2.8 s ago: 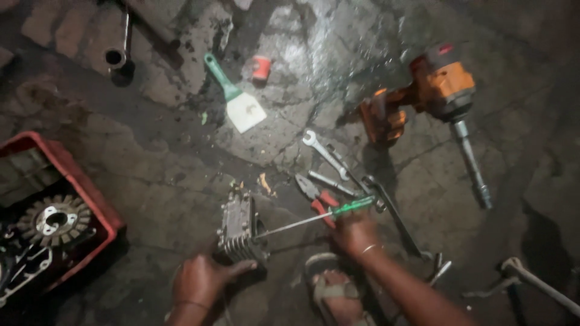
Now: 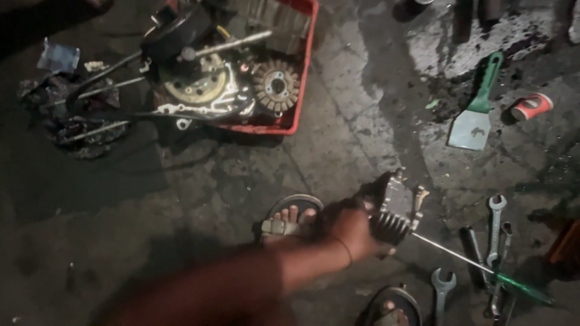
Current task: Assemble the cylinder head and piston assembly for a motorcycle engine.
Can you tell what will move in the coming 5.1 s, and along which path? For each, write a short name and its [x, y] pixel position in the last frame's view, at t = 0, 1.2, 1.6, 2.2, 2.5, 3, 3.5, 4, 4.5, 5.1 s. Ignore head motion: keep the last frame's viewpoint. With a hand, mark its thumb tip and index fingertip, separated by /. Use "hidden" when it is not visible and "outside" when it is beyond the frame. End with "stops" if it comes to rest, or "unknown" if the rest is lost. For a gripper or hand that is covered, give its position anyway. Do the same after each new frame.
finned metal cylinder head: [391, 212] [404, 214] [395, 221] [395, 218] [395, 226] stops
long green-handled screwdriver: [480, 267] [464, 272] [401, 238] [394, 226] [395, 233] [390, 234] [464, 282] [461, 284] [461, 285] [439, 270]
red-handled pliers: hidden hidden hidden hidden [445, 300] [438, 302] [451, 286] stops
left hand: [392, 252]/[372, 211] [393, 253]/[376, 212] [385, 256]/[370, 214] [370, 241]/[346, 195] [347, 221]/[327, 180] [331, 205]/[320, 177] [367, 238]/[374, 207] [386, 272]/[355, 198] [385, 273]/[366, 194] [385, 270]/[370, 194]

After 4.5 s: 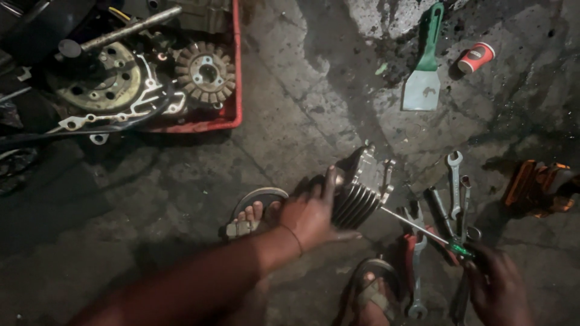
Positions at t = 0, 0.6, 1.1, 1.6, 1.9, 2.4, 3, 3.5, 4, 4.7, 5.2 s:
long green-handled screwdriver: [430, 234] [409, 224] [430, 240] [407, 222] [433, 241] [428, 239] [413, 233] [423, 238] [412, 228] [418, 234] [422, 238]
left hand: [357, 241]/[327, 164] [357, 238]/[330, 163] [357, 238]/[331, 163] [358, 234]/[333, 169] [358, 235]/[337, 163] [358, 232]/[333, 166] [353, 230]/[330, 167] [358, 232]/[338, 162] [358, 229]/[340, 167] [355, 233]/[337, 161] [356, 236]/[334, 162]
right hand: [471, 268]/[472, 246] [448, 259]/[447, 242] [468, 276]/[472, 259] [448, 261]/[446, 241] [467, 278]/[464, 257] [471, 277]/[470, 252] [451, 275]/[451, 248] [464, 282]/[459, 253] [453, 267]/[448, 245] [455, 274]/[454, 253] [460, 280]/[458, 253]

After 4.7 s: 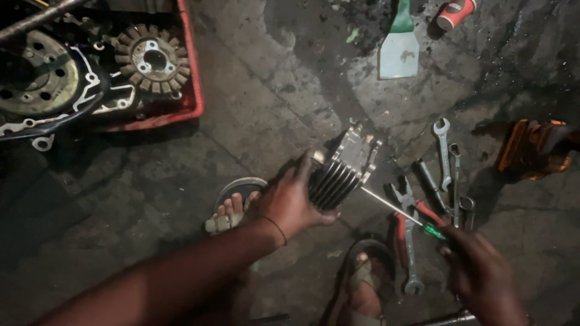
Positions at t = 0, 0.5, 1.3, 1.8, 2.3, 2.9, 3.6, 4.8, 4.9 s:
finned metal cylinder head: [343, 169] [346, 171] [353, 177] [369, 183] [350, 173] stops
long green-handled screwdriver: [404, 215] [408, 218] [424, 230] [406, 243] [398, 237] [390, 232] [409, 247] [404, 240] [404, 240]
left hand: [334, 220]/[310, 146] [336, 223]/[308, 147] [348, 226]/[326, 166] [353, 232]/[341, 163] [339, 216]/[324, 155] [336, 219]/[322, 154] [322, 181]/[318, 132] [329, 163]/[339, 153] [332, 163]/[341, 154]
right hand: [445, 252]/[443, 230] [450, 258]/[447, 230] [448, 265]/[448, 247] [419, 270]/[422, 258] [423, 277]/[422, 264] [408, 269]/[405, 264] [431, 288]/[439, 279] [428, 279]/[433, 272] [429, 279]/[432, 273]

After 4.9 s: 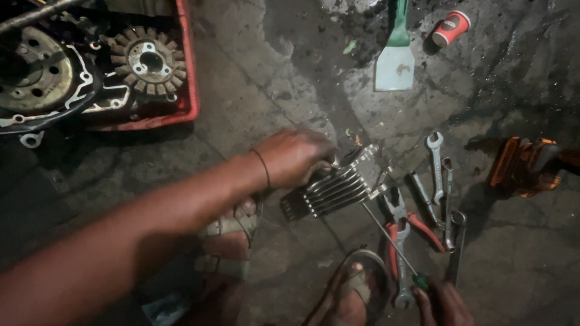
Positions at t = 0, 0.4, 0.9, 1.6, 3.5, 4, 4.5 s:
finned metal cylinder head: [345, 183] [348, 185] [348, 185] [348, 185] [351, 185] [350, 178] [351, 170]
long green-handled screwdriver: [397, 249] [397, 252] [394, 250] [391, 246] hidden hidden [378, 235]
left hand: [327, 170]/[336, 161] [365, 147]/[353, 146] [349, 116]/[343, 123] [336, 108]/[334, 113] [308, 211]/[342, 127] [312, 204]/[334, 130] [310, 194]/[331, 131]

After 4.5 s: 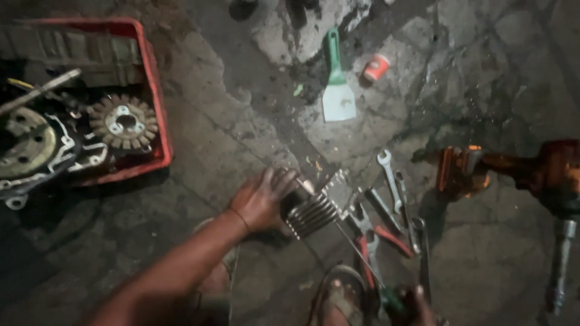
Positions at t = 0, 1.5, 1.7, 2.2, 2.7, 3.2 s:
finned metal cylinder head: [319, 206] [338, 201] [340, 201] [341, 195] [338, 179] [344, 175]
long green-handled screwdriver: [364, 261] [385, 259] [388, 256] [405, 242] [419, 204] [427, 208]
red-handled pliers: [371, 235] [371, 235] [371, 235] [371, 235] [384, 246] [477, 274]
left hand: [286, 233]/[296, 173] [304, 227]/[318, 172] [307, 228]/[323, 175] [308, 223]/[320, 174] [314, 214]/[312, 168] [320, 213]/[323, 161]
right hand: [423, 292]/[401, 291] [424, 296]/[418, 284] [431, 298]/[427, 283] [370, 285]/[408, 259] [378, 273]/[390, 260] [450, 291]/[448, 285]

